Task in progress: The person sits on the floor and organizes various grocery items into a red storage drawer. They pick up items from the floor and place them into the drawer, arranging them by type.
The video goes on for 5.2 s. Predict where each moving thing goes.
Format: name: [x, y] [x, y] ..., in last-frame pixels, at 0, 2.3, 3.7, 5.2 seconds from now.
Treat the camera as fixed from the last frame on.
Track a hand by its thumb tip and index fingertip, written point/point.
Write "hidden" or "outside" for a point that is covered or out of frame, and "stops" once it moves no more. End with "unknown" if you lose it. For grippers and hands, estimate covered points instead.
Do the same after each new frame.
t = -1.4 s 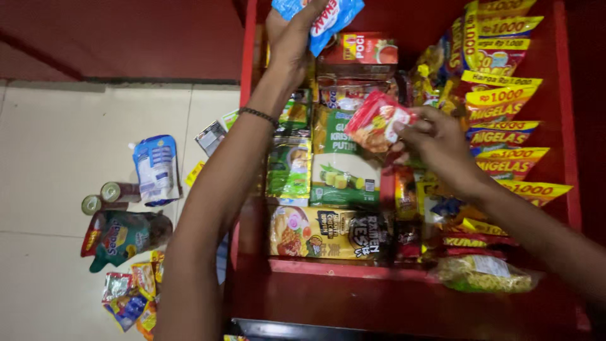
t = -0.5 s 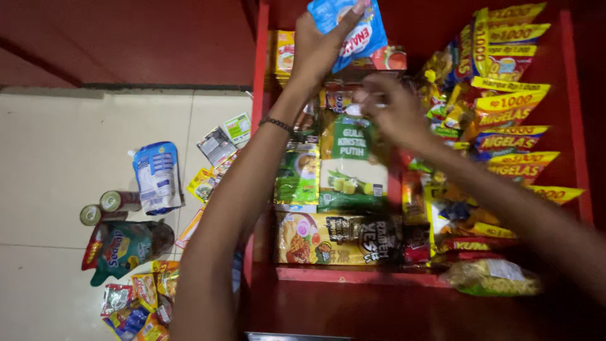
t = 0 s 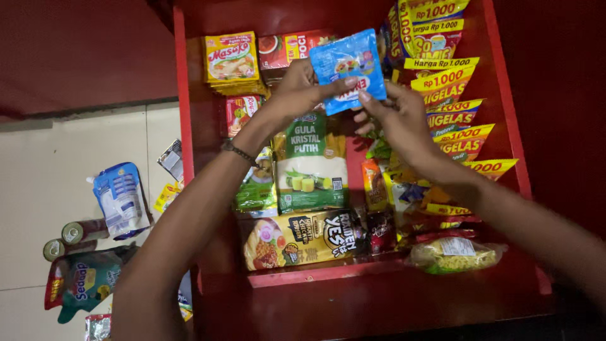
blue Enaak sachet: [347, 70] [255, 208] stops
red Teh Poci tea box: [294, 49] [294, 49] [280, 70] hidden
right hand: [364, 94]/[357, 91] [283, 145]/[276, 124] [311, 83]/[307, 84] [207, 116]/[209, 97]

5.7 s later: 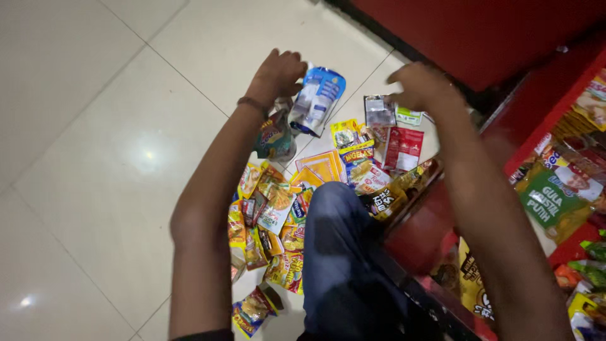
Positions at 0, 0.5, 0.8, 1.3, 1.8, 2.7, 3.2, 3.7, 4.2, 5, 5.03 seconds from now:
blue and yellow Migelas noodle packet: [358, 159] [358, 159] [359, 137] [430, 78] outside outside outside outside outside outside outside
left hand: [299, 87]/[299, 77] [341, 152]/[341, 137] [345, 124]/[345, 121] [399, 31]/[400, 30] outside outside outside outside outside outside outside
right hand: [380, 102]/[382, 80] [387, 89]/[390, 71] [386, 89]/[390, 71] [488, 59]/[477, 62] outside outside outside outside outside outside outside

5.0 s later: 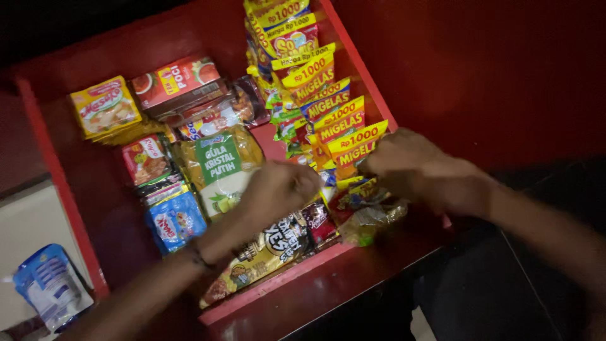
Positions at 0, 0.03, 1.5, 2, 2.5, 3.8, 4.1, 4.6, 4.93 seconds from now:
red Teh Poci tea box: [176, 81] [176, 81] [155, 83] [155, 77] [148, 78] [150, 86] [150, 79] [151, 125] [151, 125]
left hand: [307, 179]/[313, 180] [293, 170]/[295, 169] [142, 96]/[133, 76] [137, 94]/[130, 71] [138, 93]/[130, 72] [143, 116]/[136, 84] [144, 110]/[135, 77] [99, 132]/[78, 117] outside
right hand: [384, 184]/[375, 178] [380, 181]/[368, 175] [179, 70]/[198, 79] [179, 67]/[194, 70] [170, 64]/[187, 72] [192, 83]/[190, 64] [192, 80]/[195, 63] [172, 98]/[176, 91] outside/[22, 200]

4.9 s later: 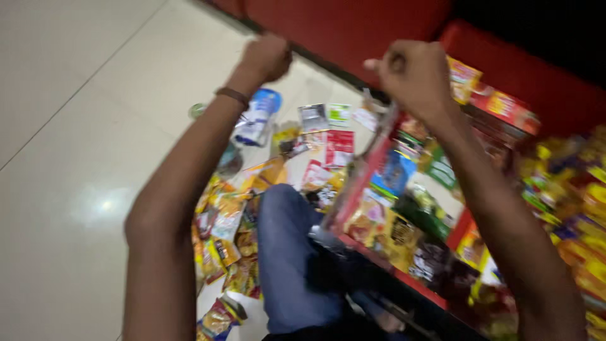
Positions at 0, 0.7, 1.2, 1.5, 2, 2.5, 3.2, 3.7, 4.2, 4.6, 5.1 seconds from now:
blue and yellow Migelas noodle packet: hidden [152, 193] [152, 193] [152, 193] [152, 193] [152, 193] [152, 193] [152, 193] [174, 151] [423, 74] [522, 120]
white RasaMom seasoning packet: [316, 175] [316, 175] [293, 151] [282, 131] [279, 141] [279, 141] [279, 141] [279, 141] [279, 141] hidden hidden
white RasaMom seasoning packet: [366, 117] [366, 117] [366, 117] [366, 117] [369, 117] [305, 100] [280, 127] stops
left hand: [291, 56]/[285, 55] [282, 152]/[278, 147] [283, 133]/[278, 131] [277, 114]/[276, 101] [364, 107]/[372, 97] [296, 97]/[289, 102] [178, 137]/[173, 140] [178, 198]/[145, 205] [187, 155]/[181, 147] [395, 109]/[403, 62] [530, 100]/[529, 93]
right hand: [369, 65]/[386, 70] [308, 80]/[313, 65] [315, 81]/[321, 68] [322, 73]/[329, 61] [344, 42]/[347, 43] [340, 51]/[345, 53] [326, 77]/[331, 77] [339, 77]/[345, 79] [311, 112]/[315, 104] [492, 75]/[437, 91] [512, 135]/[536, 110]

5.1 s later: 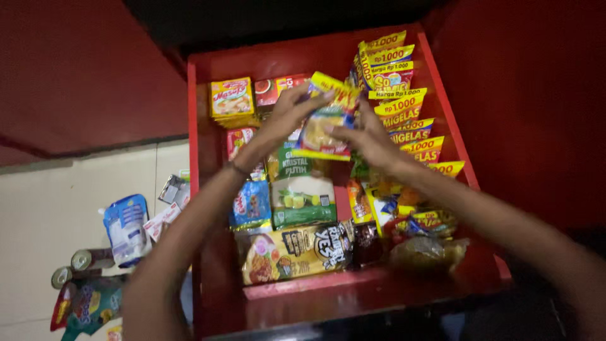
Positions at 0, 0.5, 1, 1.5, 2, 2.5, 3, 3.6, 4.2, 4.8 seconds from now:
blue and yellow Migelas noodle packet: [328, 117] [345, 115] [364, 101] [492, 175] [530, 263] [531, 258] [501, 212] [429, 223] stops
left hand: [326, 100]/[327, 93] [342, 110]/[345, 106] [349, 101]/[348, 96] [434, 237]/[444, 208] [467, 293]/[474, 265] [455, 284]/[468, 271] [457, 265]/[464, 231] [254, 65]/[246, 69] [256, 70]/[249, 71] [256, 70]/[250, 71]
right hand: [330, 131]/[339, 102] [374, 101]/[370, 102] [365, 118]/[371, 95] [476, 207]/[463, 190] [513, 289]/[497, 270] [515, 278]/[503, 269] [415, 119]/[417, 100] [362, 58]/[376, 48] [398, 60]/[387, 50] [372, 64]/[373, 39]

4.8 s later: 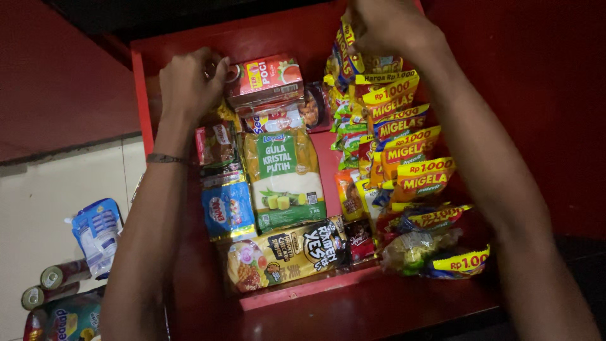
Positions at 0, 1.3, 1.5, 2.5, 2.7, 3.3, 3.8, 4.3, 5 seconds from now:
red Teh Poci tea box: [263, 76] [277, 64] [278, 64] [285, 65] [283, 68] [289, 66] [276, 90] [276, 90] hidden
left hand: [227, 62]/[219, 63] [265, 84]/[266, 63] [267, 88]/[269, 65] [240, 97]/[247, 76] [243, 82]/[252, 61] [243, 82]/[259, 57] [246, 101]/[250, 52] [48, 190]/[29, 176] [154, 269]/[130, 255]
right hand: [355, 50]/[355, 23] [310, 78]/[304, 60] [312, 96]/[305, 68] [318, 75]/[314, 68] [318, 82]/[311, 66] [301, 95]/[334, 61] [293, 108]/[313, 56] [107, 174]/[131, 162] [111, 203]/[105, 186]

